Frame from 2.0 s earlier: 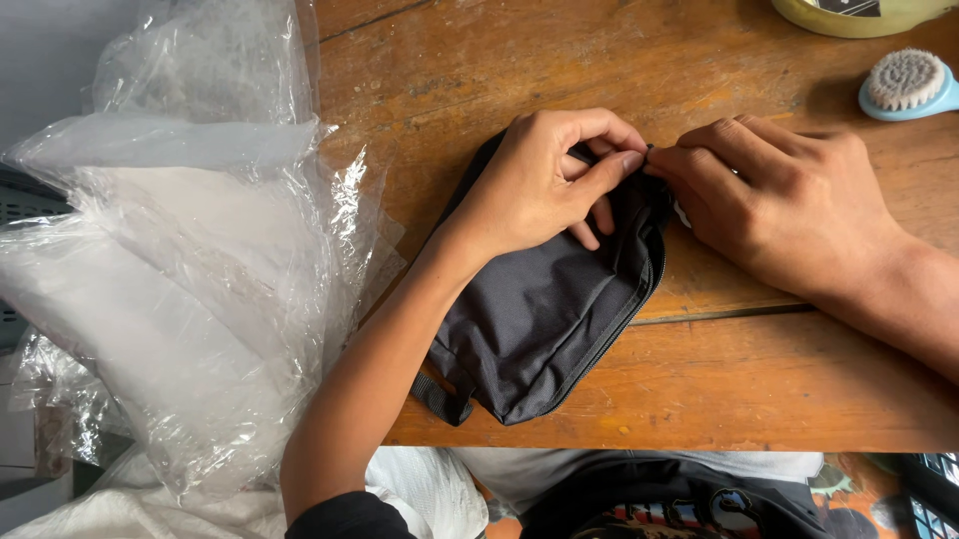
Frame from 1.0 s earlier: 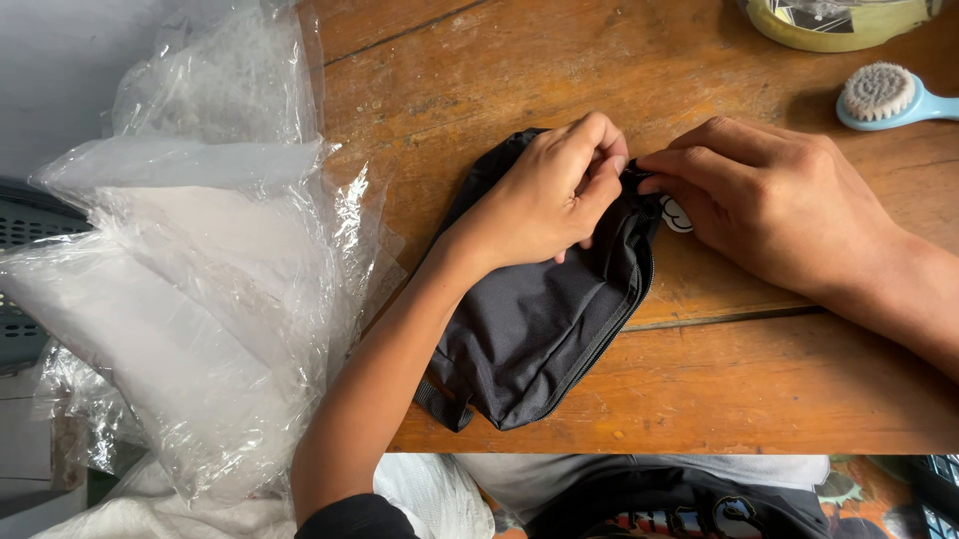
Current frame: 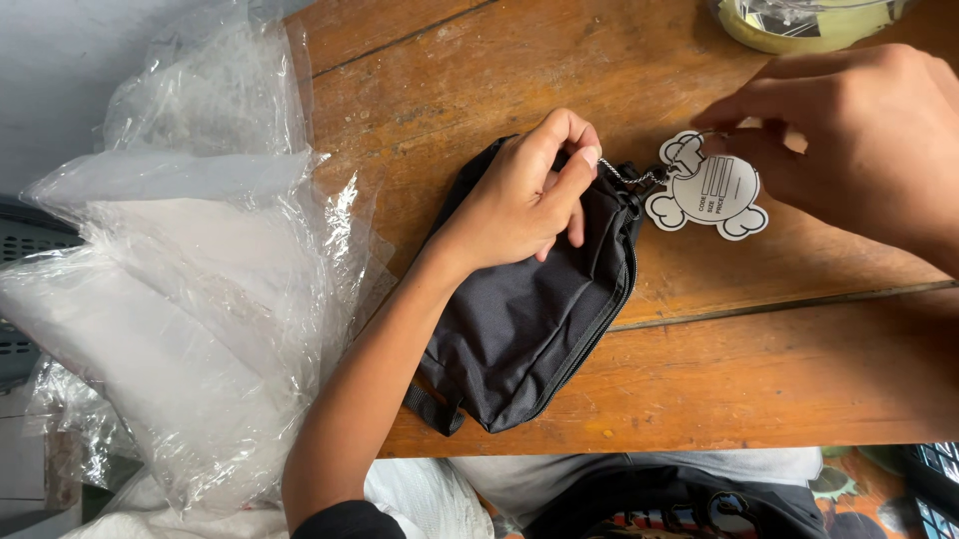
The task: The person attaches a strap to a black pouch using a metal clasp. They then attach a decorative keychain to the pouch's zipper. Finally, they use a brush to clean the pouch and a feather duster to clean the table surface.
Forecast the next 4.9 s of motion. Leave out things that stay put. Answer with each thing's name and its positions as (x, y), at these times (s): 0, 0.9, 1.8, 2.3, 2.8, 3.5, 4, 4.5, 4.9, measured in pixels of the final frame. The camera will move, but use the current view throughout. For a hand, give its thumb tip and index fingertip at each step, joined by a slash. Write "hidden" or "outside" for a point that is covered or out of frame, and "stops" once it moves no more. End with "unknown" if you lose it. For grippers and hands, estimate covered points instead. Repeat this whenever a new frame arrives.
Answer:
skull-and-crossbones tag on ball chain: (712, 186) (686, 211) (685, 210) (688, 212) (687, 210) (680, 220) (685, 217) (706, 212) (698, 216)
left hand: (594, 154)/(587, 168) (614, 151)/(612, 133) (632, 163)/(621, 158) (619, 156)/(617, 162) (628, 165)/(627, 164) (635, 164)/(631, 171) (639, 165)/(631, 179) (621, 161)/(617, 168) (618, 161)/(615, 163)
right hand: (701, 132)/(696, 122) (637, 175)/(630, 169) (633, 160)/(641, 162) (636, 173)/(637, 175) (649, 178)/(652, 169) (650, 167)/(645, 143) (657, 178)/(658, 159) (652, 167)/(652, 167) (647, 158)/(655, 159)

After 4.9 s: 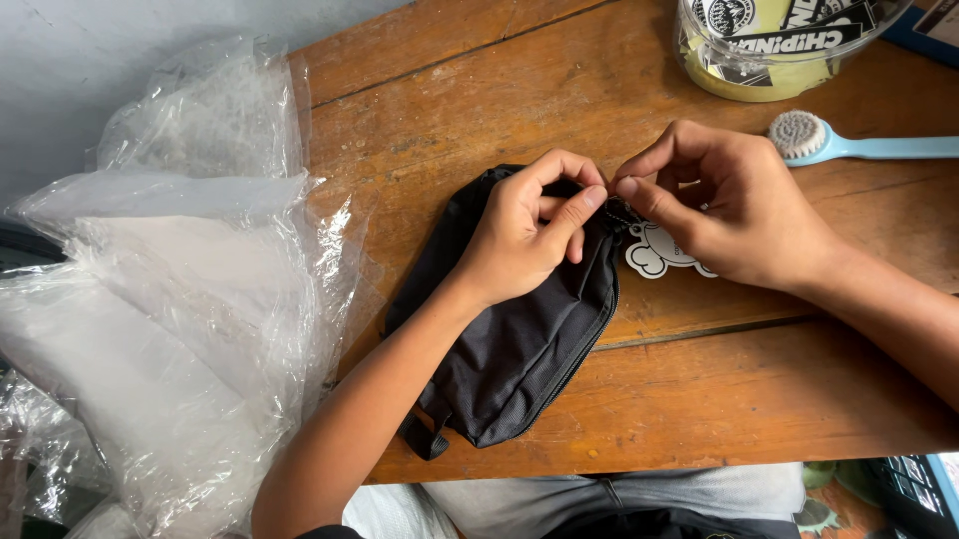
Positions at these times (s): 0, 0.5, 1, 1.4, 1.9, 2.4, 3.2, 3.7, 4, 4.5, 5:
left hand: (599, 193)/(596, 195) (595, 182)/(588, 177) (608, 193)/(607, 185) (601, 190)/(600, 193) (600, 193)/(607, 185) (609, 201)/(608, 207) (606, 200)/(609, 207) (610, 204)/(615, 207) (612, 204)/(612, 210) (609, 202)/(609, 204) (607, 200)/(610, 200)
right hand: (624, 191)/(632, 192) (617, 194)/(608, 181) (622, 185)/(628, 142) (625, 186)/(631, 126) (626, 185)/(617, 182) (631, 197)/(614, 166) (640, 179)/(620, 191) (625, 196)/(619, 193) (624, 190)/(628, 177) (628, 186)/(629, 185) (636, 195)/(619, 187)

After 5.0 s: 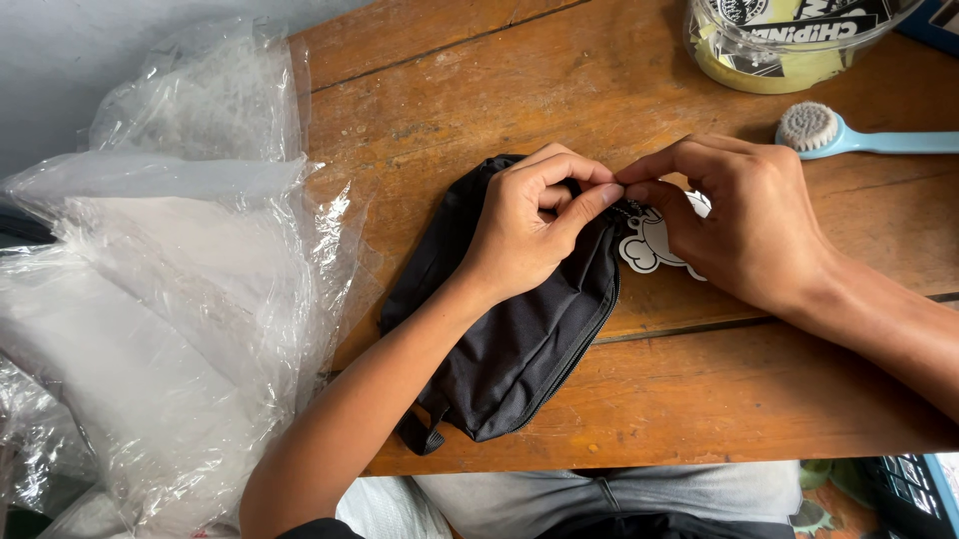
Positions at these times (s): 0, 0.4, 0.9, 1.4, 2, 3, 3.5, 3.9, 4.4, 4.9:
black pouch with white printed patch: (502, 308) (502, 308) (502, 308) (502, 308) (502, 308) (502, 308) (502, 308) (502, 308) (506, 284) (482, 301)
skull-and-crossbones tag on ball chain: (662, 238) (661, 240) (668, 239) (669, 239) (662, 232) (660, 233) (661, 233) (675, 242) (664, 223) (733, 152)
left hand: (613, 189)/(616, 189) (618, 192)/(617, 200) (623, 192)/(623, 186) (623, 190)/(630, 185) (601, 192)/(619, 189) (597, 195)/(598, 196) (586, 205)/(586, 207) (663, 261)/(577, 209) (529, 321)/(536, 304) (425, 205)/(452, 160)
right hand: (642, 186)/(624, 176) (649, 188)/(642, 188) (639, 187)/(636, 204) (643, 184)/(640, 198) (640, 189)/(640, 201) (655, 183)/(653, 187) (661, 182)/(660, 184) (651, 179)/(657, 168) (638, 269)/(630, 179) (838, 53)/(805, 18)

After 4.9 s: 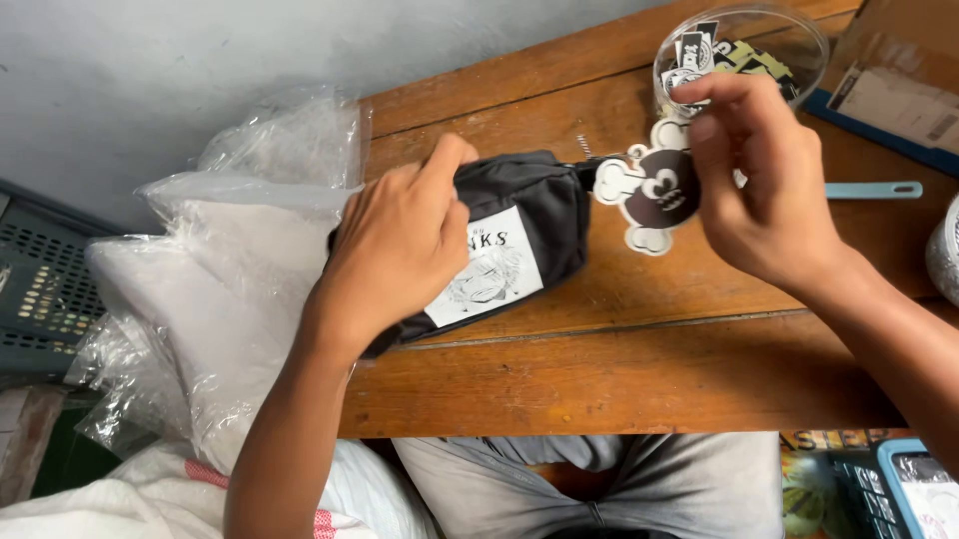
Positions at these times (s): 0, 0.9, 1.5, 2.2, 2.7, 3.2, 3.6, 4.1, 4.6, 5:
black pouch with white printed patch: (472, 252) (511, 229) (477, 235) (474, 244) (482, 247) (484, 247) (487, 247) stops
skull-and-crossbones tag on ball chain: (659, 187) (594, 134) stops
light blue brush: (854, 190) (854, 190) (733, 157) (589, 224) (571, 137) (544, 140) (560, 141) (583, 160) (565, 155) (583, 247)
left hand: (445, 203)/(465, 177) (536, 175)/(522, 145) (541, 272)/(531, 214) (550, 290)/(500, 203) (557, 302)/(499, 209) stops
right hand: (702, 123)/(680, 103) (682, 158)/(681, 150) (762, 176)/(770, 164) (607, 224)/(593, 216) (598, 142)/(582, 137) (566, 140)/(552, 137) (587, 141)/(570, 139) (608, 161)/(591, 158) (595, 152)/(573, 151) (605, 233)/(583, 231)

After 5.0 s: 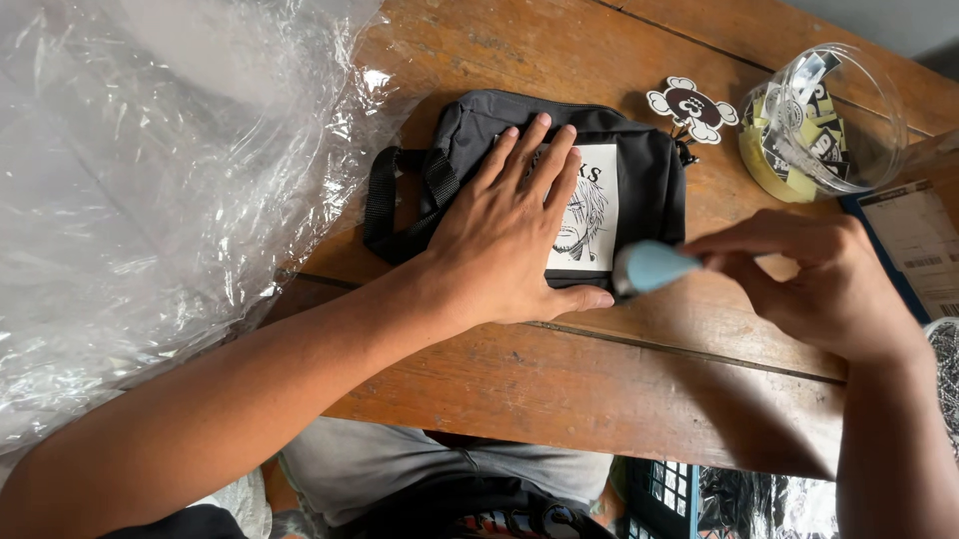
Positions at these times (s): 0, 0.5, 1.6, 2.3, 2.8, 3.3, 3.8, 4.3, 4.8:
black pouch with white printed patch: (551, 198) (553, 200) (579, 192) (578, 199) (576, 205) (584, 205) (604, 205) (658, 176) (670, 142)
light blue brush: (692, 264) (683, 254) (553, 185) (575, 137) (574, 168) (637, 126) (681, 175) (826, 236) (794, 253)
left hand: (612, 305)/(578, 149) (577, 169)/(556, 85) (484, 207)/(454, 151) (483, 208)/(453, 155) (484, 210)/(451, 165) (486, 211)/(450, 171) (488, 203)/(456, 155) (579, 129)/(536, 37) (608, 225)/(653, 158)
right hand: (709, 254)/(692, 243) (698, 254)/(677, 239) (571, 178)/(549, 165) (604, 137)/(568, 126) (591, 165)/(563, 155) (643, 135)/(635, 112) (686, 189)/(678, 159) (823, 255)/(838, 217) (792, 269)/(798, 254)

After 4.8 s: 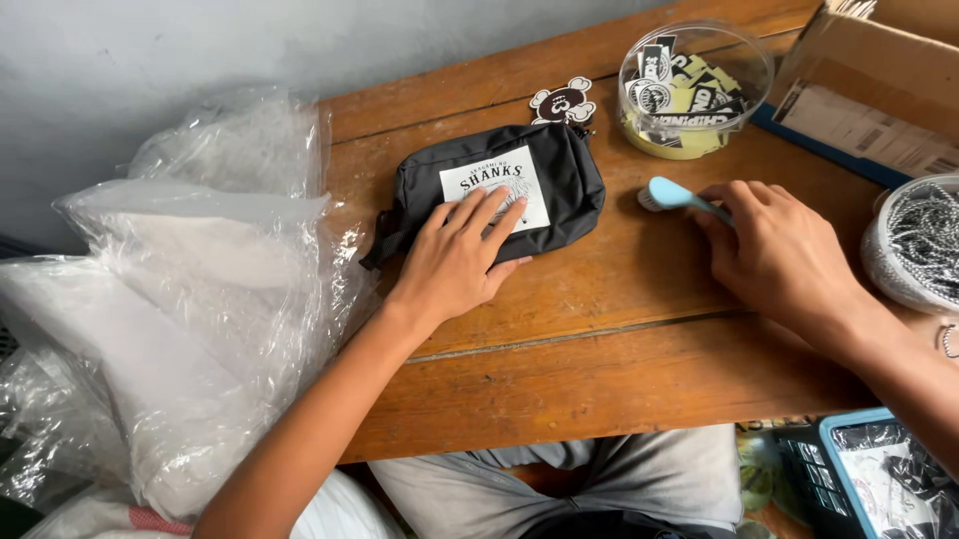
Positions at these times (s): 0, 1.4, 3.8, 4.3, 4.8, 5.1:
black pouch with white printed patch: (498, 195) (519, 147) stops
light blue brush: (700, 205) hidden hidden (714, 238) stops
clear plastic bag: hidden (123, 367) hidden hidden (553, 316) (537, 330)
left hand: (524, 259)/(521, 201) (202, 443)/(155, 437) (232, 449)/(182, 440) (406, 526)/(129, 512) (312, 385)/(314, 365) (372, 361)/(348, 341)
right hand: (700, 219)/(709, 203) (437, 310)/(441, 271) unknown

